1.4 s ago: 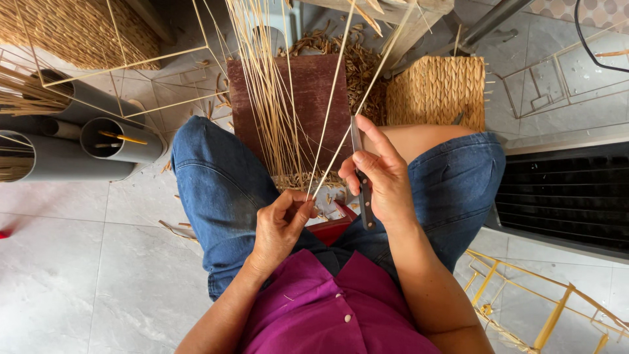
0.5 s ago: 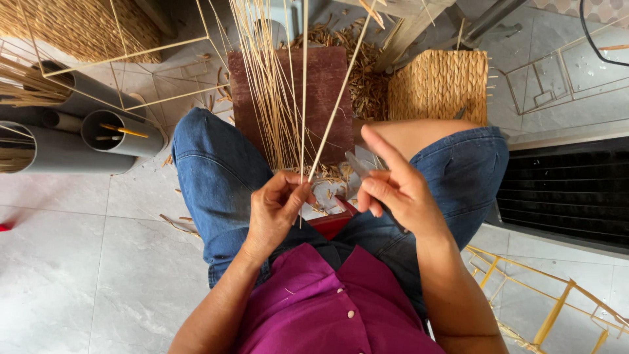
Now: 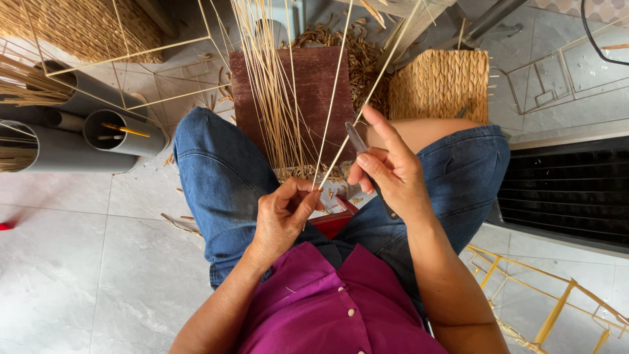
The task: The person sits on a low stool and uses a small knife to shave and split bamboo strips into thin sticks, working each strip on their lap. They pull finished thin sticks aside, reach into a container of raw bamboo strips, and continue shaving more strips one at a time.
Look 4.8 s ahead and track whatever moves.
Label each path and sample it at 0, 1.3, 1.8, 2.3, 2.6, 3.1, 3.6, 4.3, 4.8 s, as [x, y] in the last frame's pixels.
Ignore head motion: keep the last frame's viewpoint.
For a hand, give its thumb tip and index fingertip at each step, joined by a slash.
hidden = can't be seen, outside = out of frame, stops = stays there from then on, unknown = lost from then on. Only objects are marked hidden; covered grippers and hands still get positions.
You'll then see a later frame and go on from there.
small knife with black handle: [371, 169] [362, 188] [377, 174] [353, 202] [342, 253] [356, 190] [416, 158] [457, 172] [375, 186]
pair of thin bamboo strips: [356, 84] [353, 87] [383, 86] [368, 92] [324, 88] [369, 88] [369, 122] [315, 98] [363, 113]
left hand: [317, 193]/[316, 192] [315, 186]/[316, 182] [315, 196]/[316, 188] [318, 191]/[323, 187] [312, 175]/[317, 174] [308, 195]/[313, 194] [265, 216]/[270, 215] [243, 201]/[249, 200] [282, 207]/[286, 207]
right hand: [360, 157]/[367, 111] [359, 191]/[354, 141] [369, 175]/[353, 143] [352, 208]/[333, 186] [346, 252]/[319, 243] [352, 192]/[341, 162] [411, 140]/[410, 123] [462, 147]/[457, 135] [364, 164]/[355, 146]

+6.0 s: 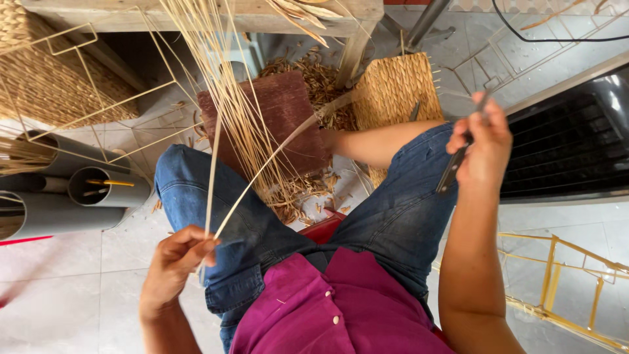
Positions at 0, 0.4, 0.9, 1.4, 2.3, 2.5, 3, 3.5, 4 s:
small knife with black handle: [462, 146] [320, 202] [407, 161] [324, 198] [456, 137] [466, 132] [316, 197] [409, 153] [423, 159]
pair of thin bamboo strips: [255, 138] [319, 127] [310, 134] [348, 136] [332, 152] [284, 133] [353, 130] [362, 145] [294, 130]
left hand: [212, 243]/[217, 241] [270, 224]/[275, 223] [257, 231]/[261, 231] [274, 223]/[282, 218] [189, 247]/[198, 239] [195, 241]/[203, 235] [260, 227]/[268, 225] [217, 236]/[225, 231] [216, 223]/[223, 218]
right hand: [468, 112]/[470, 96] [319, 203]/[302, 180] [399, 136]/[394, 121] [313, 192]/[302, 173] [459, 101]/[459, 85] [472, 102]/[467, 85] [310, 191]/[296, 176] [405, 128]/[398, 113] [426, 134]/[421, 109]

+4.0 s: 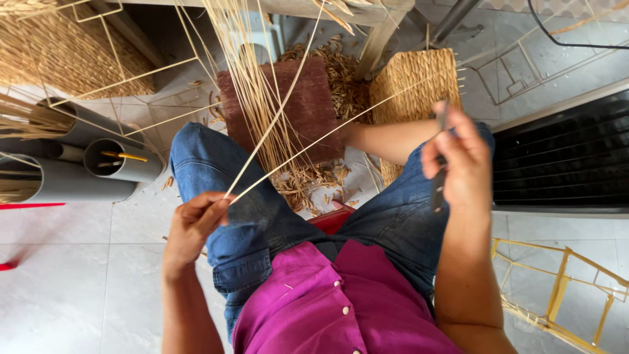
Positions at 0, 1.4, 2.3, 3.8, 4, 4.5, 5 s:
small knife with black handle: [440, 157] [394, 169] [329, 188] [334, 205] [342, 193] [411, 150] [343, 196]
pair of thin bamboo strips: [310, 118] [276, 106] [161, 131] [287, 205] [289, 206] [267, 202] [281, 201]
left hand: [225, 204]/[232, 200] [243, 194]/[254, 188] [310, 198]/[315, 179] [298, 202]/[306, 190] [294, 207]/[302, 197] [268, 206]/[276, 200] [284, 203]/[291, 204]
right hand: [446, 132]/[443, 106] [389, 143]/[380, 134] [333, 201]/[337, 198] [323, 193]/[313, 169] [331, 178]/[321, 163] [404, 130]/[398, 112] [331, 180]/[321, 164]

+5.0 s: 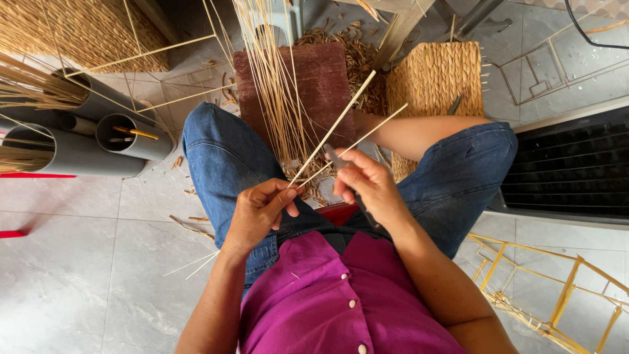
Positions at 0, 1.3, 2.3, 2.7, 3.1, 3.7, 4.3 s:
small knife with black handle: [353, 188] [387, 161] [388, 173] [440, 159] [352, 188] [399, 167] [395, 147]
pair of thin bamboo strips: [290, 188] [288, 198] [287, 196] [285, 190] [297, 196] [326, 160] [342, 133]
left hand: [293, 191]/[300, 192] [284, 202]/[293, 205] [285, 199]/[292, 201] [284, 194]/[292, 195] [297, 198]/[305, 197] [321, 168]/[323, 163] [342, 174]/[340, 156]
right hand: [342, 171]/[332, 154] [383, 140]/[373, 123] [382, 145]/[384, 118] [446, 137]/[458, 103] [344, 172]/[334, 154] [403, 139]/[389, 122] [400, 106]/[390, 110]

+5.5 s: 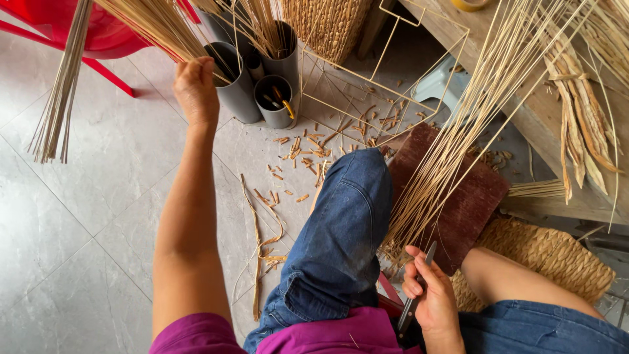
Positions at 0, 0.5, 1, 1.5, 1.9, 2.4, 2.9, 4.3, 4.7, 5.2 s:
small knife with black handle: [418, 288] [417, 289] [418, 288] [419, 288] [417, 288] [417, 287] [417, 286] [388, 271] stops
single long bamboo strip: [511, 116] [511, 116] [511, 116] [511, 116] [511, 116] [511, 116] [511, 116] [511, 116] [511, 116] [511, 142]
left hand: [208, 56]/[208, 55] [219, 57]/[220, 57] [216, 53]/[213, 49] [209, 48]/[209, 41] [195, 39]/[192, 26] [212, 49]/[209, 42] [201, 48]/[207, 44] [384, 188]/[392, 182] [437, 181]/[446, 159] [445, 184]/[452, 181]
right hand: [421, 260]/[409, 250] [421, 263]/[410, 253] [421, 263]/[410, 254] [421, 263]/[411, 253] [420, 262]/[410, 252] [419, 261]/[410, 251] [419, 260]/[409, 250] [391, 259]/[387, 244] [396, 258]/[392, 243] [398, 261]/[392, 245]

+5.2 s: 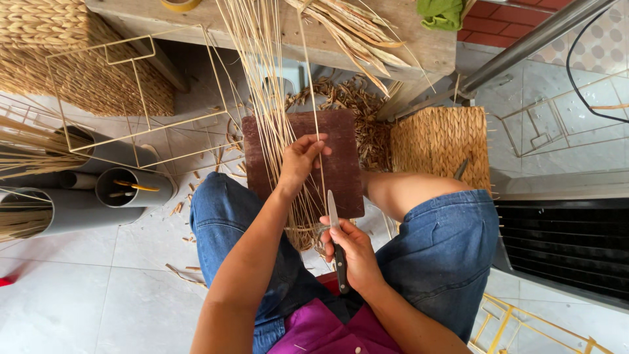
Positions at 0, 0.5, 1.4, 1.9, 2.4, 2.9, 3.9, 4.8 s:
small knife with black handle: [337, 241] [345, 234] [372, 264] [376, 270] [397, 270] [378, 297] [362, 278] [530, 250]
single long bamboo strip: [311, 84] [314, 128] [434, 287] [421, 301] [441, 317] [419, 330] [422, 302] [338, 251]
left hand: [323, 140]/[328, 132] [310, 164]/[318, 152] [292, 278]/[304, 261] [306, 283]/[312, 262] [324, 280]/[331, 268] [324, 282]/[330, 268] [306, 289]/[309, 281] [229, 297]/[235, 290]
right hand: [334, 230]/[323, 220] [342, 220]/[331, 204] [369, 257]/[361, 226] [371, 260]/[362, 235] [395, 259]/[386, 233] [386, 297]/[402, 239] [362, 278]/[350, 245] [546, 229]/[554, 199]

